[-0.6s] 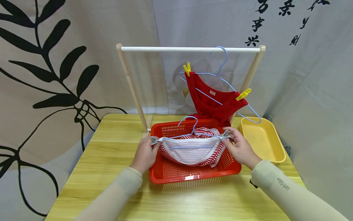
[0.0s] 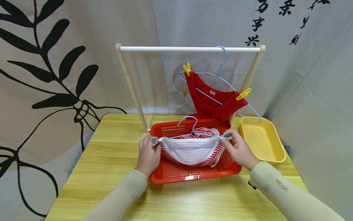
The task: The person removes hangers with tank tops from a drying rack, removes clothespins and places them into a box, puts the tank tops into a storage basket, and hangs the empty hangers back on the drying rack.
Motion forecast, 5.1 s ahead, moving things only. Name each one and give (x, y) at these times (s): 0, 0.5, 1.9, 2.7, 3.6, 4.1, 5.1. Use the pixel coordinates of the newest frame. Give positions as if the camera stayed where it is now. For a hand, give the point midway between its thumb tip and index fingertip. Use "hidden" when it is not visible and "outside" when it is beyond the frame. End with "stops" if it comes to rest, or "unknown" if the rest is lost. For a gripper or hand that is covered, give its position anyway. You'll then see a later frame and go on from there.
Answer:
gray clothespin: (226, 136) (226, 135) (225, 135) (227, 134) (230, 133) (239, 131) (257, 136)
right hand: (219, 139) (220, 135) (220, 135) (224, 135) (228, 133) (235, 131) (251, 133)

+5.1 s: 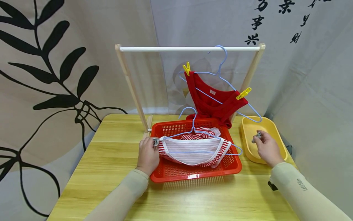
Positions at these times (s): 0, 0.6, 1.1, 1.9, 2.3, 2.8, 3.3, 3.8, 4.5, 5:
red and white striped tank top: (194, 150) (194, 150) (194, 150) (194, 150) (195, 150) (194, 149) (193, 149) (187, 151) (207, 143) (209, 141)
gray clothespin: (258, 136) (258, 140) (256, 141) (254, 144) (251, 147) stops
right hand: (252, 133) (252, 138) (251, 140) (248, 144) (248, 143) (240, 135) (217, 134) (184, 142) (158, 141) (158, 143)

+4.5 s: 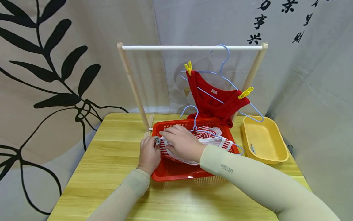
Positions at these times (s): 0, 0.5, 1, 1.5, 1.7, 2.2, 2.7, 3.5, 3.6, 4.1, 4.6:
red and white striped tank top: (208, 142) (210, 140) (210, 140) (210, 140) (210, 140) (211, 140) (210, 140) (188, 155) (188, 154) (191, 151) (194, 150)
gray clothespin: (158, 141) (157, 141) (158, 142) (158, 141) (158, 141) (158, 141) (159, 140) (173, 136) (177, 136) (193, 133) (214, 131)
right hand: (160, 140) (159, 142) (155, 142) (154, 142) (154, 142) (154, 142) (157, 141) (172, 137) (174, 137) (188, 136) (210, 134)

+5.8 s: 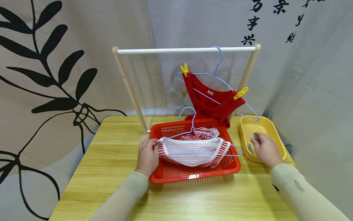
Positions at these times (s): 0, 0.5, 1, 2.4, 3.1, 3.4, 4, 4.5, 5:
gray clothespin: (256, 137) (258, 141) (258, 143) (254, 147) (254, 146) (254, 147) (254, 146) (254, 143) (256, 146)
right hand: (249, 137) (253, 141) (253, 142) (251, 148) (251, 148) (251, 148) (251, 148) (250, 144) (245, 134)

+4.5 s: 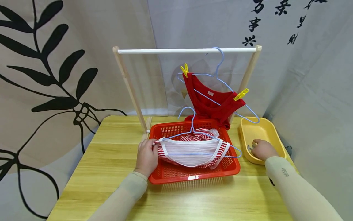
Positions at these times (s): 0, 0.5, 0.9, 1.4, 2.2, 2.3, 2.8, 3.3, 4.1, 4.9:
blue wire hanger: (192, 131) (192, 131) (192, 131) (191, 131) (192, 132) (192, 132) (190, 132) (188, 131) (186, 132) (185, 132)
gray clothespin: (254, 144) (256, 148) (258, 152) stops
right hand: (250, 146) (245, 135) (226, 138) (215, 142) stops

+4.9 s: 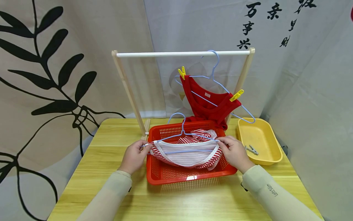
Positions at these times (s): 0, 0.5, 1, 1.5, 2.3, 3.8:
blue wire hanger: (183, 133) (183, 133) (182, 133) (181, 133) (179, 134) (175, 133)
left hand: (149, 145) (148, 146) (146, 145) (142, 144) (139, 145) (136, 145)

